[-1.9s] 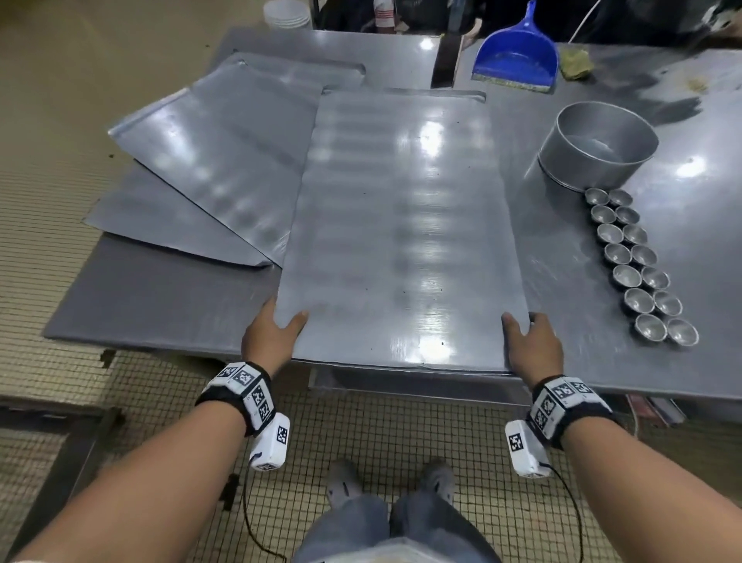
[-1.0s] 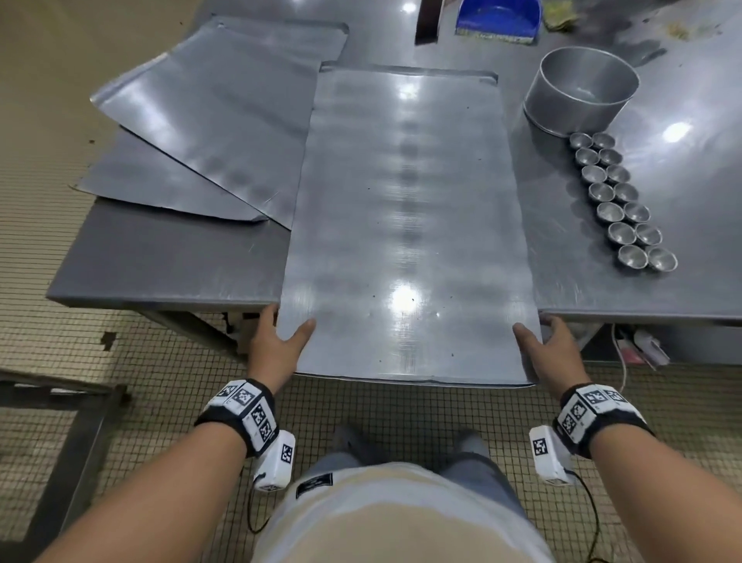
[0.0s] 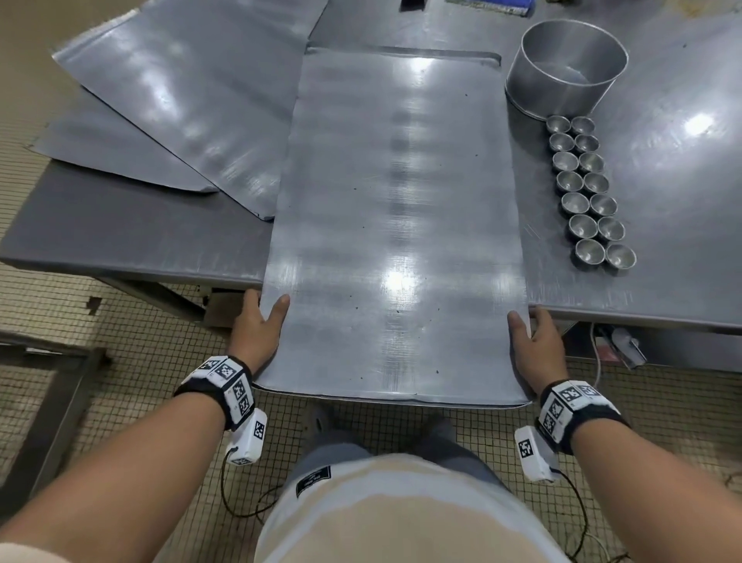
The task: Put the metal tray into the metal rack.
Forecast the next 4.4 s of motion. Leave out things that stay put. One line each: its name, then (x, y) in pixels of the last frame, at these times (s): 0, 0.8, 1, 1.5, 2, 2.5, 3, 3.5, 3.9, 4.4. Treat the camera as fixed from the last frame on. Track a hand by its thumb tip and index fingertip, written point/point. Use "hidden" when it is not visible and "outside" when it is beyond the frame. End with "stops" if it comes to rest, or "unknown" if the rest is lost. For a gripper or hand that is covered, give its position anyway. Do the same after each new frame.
flat metal baking tray: (401, 211) (397, 214) (398, 211) (399, 214) (418, 230) (414, 212) (212, 84) outside outside hidden
left hand: (288, 295)/(275, 299) (281, 283)/(273, 292) (283, 282)/(274, 295) (292, 292)/(277, 291) (307, 300)/(289, 309) (306, 315)/(287, 324) (96, 292)/(80, 309) outside outside unknown
right hand: (513, 313)/(518, 312) (512, 319)/(514, 322) (512, 316)/(512, 323) (511, 317)/(514, 319) (535, 311)/(539, 316) (549, 286)/(564, 274) (442, 171)/(448, 172) (192, 43)/(219, 48) outside outside

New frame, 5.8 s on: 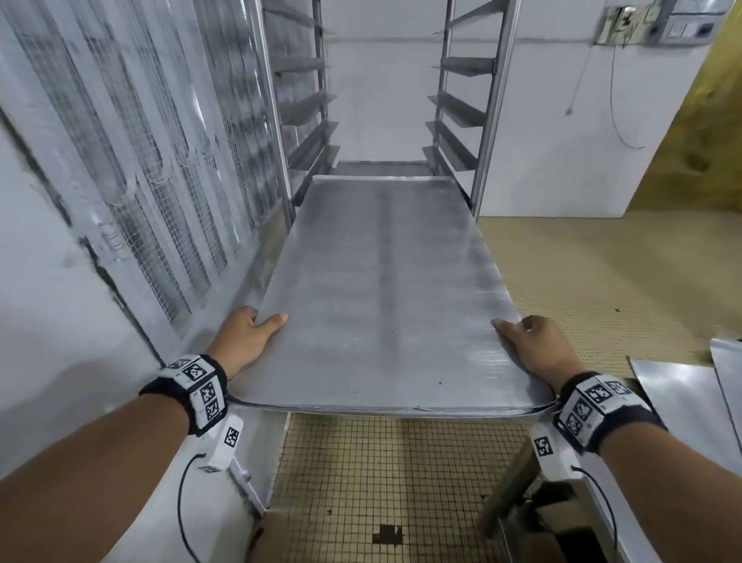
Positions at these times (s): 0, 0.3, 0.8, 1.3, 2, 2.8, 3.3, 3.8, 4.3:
flat metal baking tray: (387, 269) (389, 242) (386, 218) (377, 202) (371, 200) (367, 191) (366, 188) (370, 175) (376, 161)
left hand: (285, 314)/(258, 331) (301, 289)/(285, 303) (305, 267)/(290, 281) (305, 242)/(292, 253) (311, 244)/(288, 232) (351, 267)/(353, 259) (354, 258)/(346, 245) (355, 241)/(349, 230) (360, 217)/(353, 209)
right hand: (496, 319)/(517, 347) (481, 291)/(495, 312) (466, 264)/(477, 279) (456, 245)/(465, 261) (385, 266)/(402, 255) (374, 269)/(380, 262) (385, 259)/(390, 247) (386, 241)/(391, 235) (388, 217)/(392, 213)

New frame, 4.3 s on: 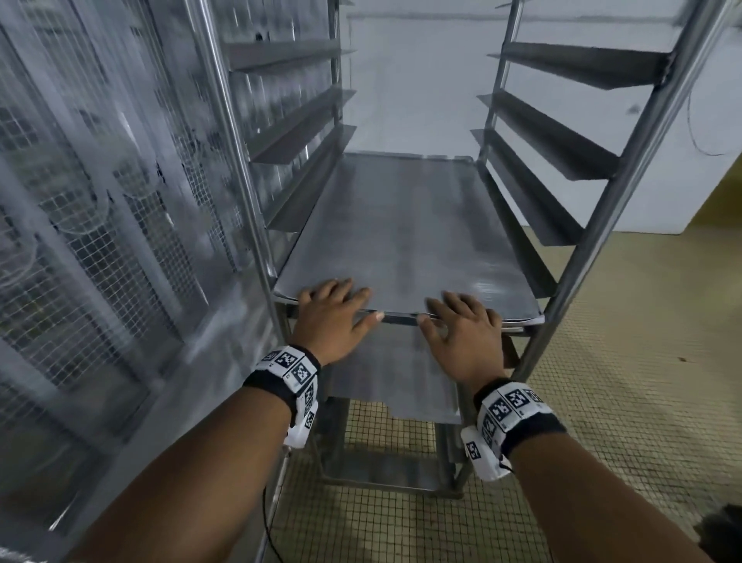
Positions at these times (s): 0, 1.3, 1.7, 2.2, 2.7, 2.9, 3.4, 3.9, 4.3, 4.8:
flat metal baking tray: (408, 224) (407, 212) (428, 229) hidden hidden hidden hidden hidden hidden hidden
left hand: (377, 313)/(367, 289) (402, 304)/(389, 283) (556, 408)/(542, 387) outside outside outside outside outside outside outside
right hand: (423, 318)/(429, 301) (455, 329)/(459, 315) (607, 470)/(614, 472) outside unknown

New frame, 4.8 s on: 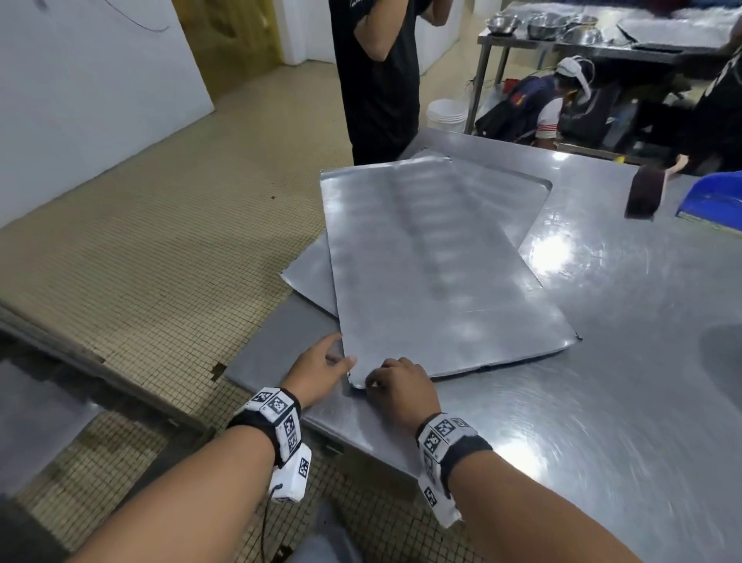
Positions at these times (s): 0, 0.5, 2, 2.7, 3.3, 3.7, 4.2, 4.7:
flat metal baking tray: (429, 267) (429, 271) (419, 297) (431, 264) (430, 261) (436, 256) (447, 262) (451, 264)
flat metal baking tray: (313, 273) (313, 273) (496, 183) (424, 240) (421, 239) (421, 239) (428, 246) (431, 250)
left hand: (355, 356)/(340, 333) (346, 298)/(330, 285) (350, 246)/(337, 241) (372, 196)/(370, 185) (373, 203)/(363, 203) (349, 228)/(338, 234) (347, 246)/(345, 251) (356, 258)/(354, 259)
right hand: (369, 386)/(367, 384) (412, 328)/(419, 320) (491, 258)/(508, 251) (496, 261)/(518, 259) (496, 273)/(503, 273) (493, 297)/(501, 293) (509, 324)/(519, 322) (522, 341)/(521, 343)

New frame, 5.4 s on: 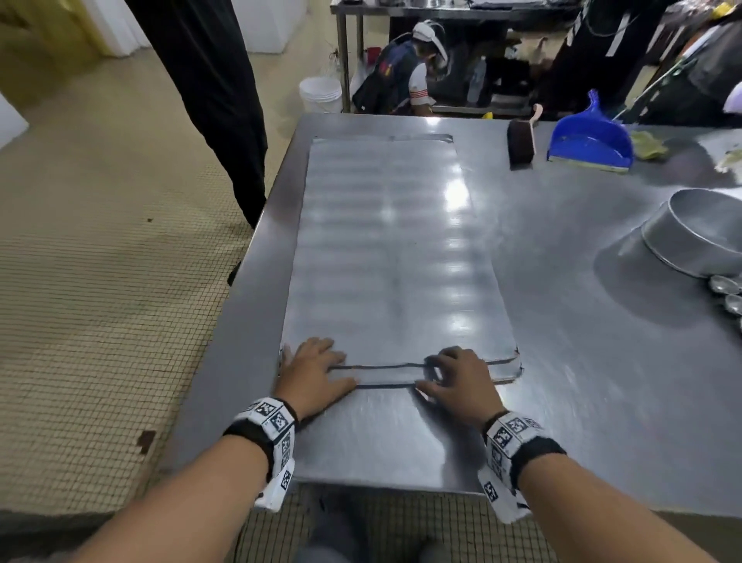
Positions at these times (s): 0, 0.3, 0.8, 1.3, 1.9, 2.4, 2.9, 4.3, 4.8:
flat metal baking tray: (391, 238) (399, 259) (396, 289) (378, 360) (377, 371) (398, 396) (435, 410) (475, 430) (481, 435)
flat metal baking tray: (391, 250) (400, 265) (396, 295) hidden hidden hidden hidden hidden hidden
left hand: (356, 376)/(344, 352) (353, 399)/(349, 384) (340, 437)/(336, 427) (312, 498)/(296, 489) (274, 516)/(248, 467) (299, 516)/(253, 477) (327, 530)/(293, 502) (350, 530)/(339, 536) (358, 540)/(339, 537)
right hand: (418, 380)/(424, 366) (431, 394)/(429, 386) (422, 439)/(425, 430) (414, 499)/(428, 503) (490, 514)/(539, 481) (519, 558)/(565, 492) (581, 529)/(607, 507) (623, 536)/(626, 530) (631, 546)/(631, 541)

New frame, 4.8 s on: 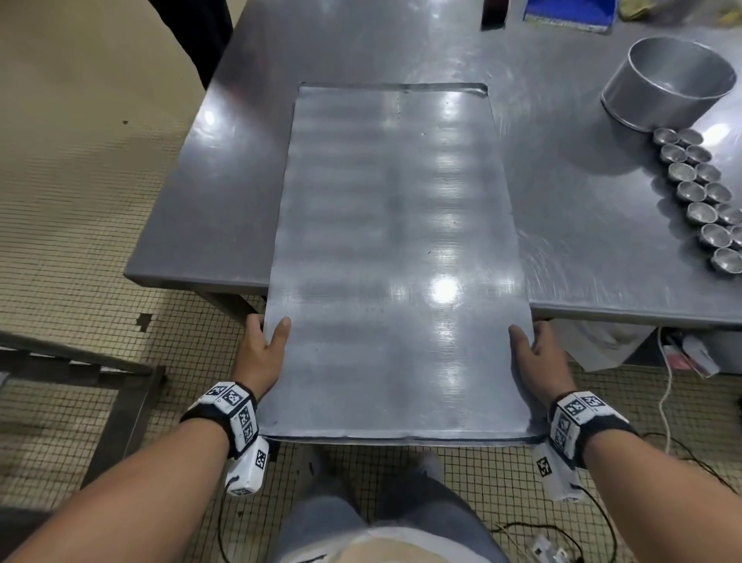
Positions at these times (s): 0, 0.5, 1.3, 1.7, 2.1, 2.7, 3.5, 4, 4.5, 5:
flat metal baking tray: (398, 244) (405, 242) (389, 171) (289, 56) outside outside hidden hidden hidden hidden
left hand: (287, 319)/(275, 323) (303, 321)/(282, 325) (268, 266)/(242, 270) (157, 200)/(127, 211) (58, 235)/(27, 278) outside unknown
right hand: (513, 327)/(518, 331) (518, 318)/(529, 326) (530, 233)/(539, 239) (470, 146)/(494, 139) (427, 65)/(435, 58) (222, 98)/(229, 84) outside/(13, 288) outside outside outside

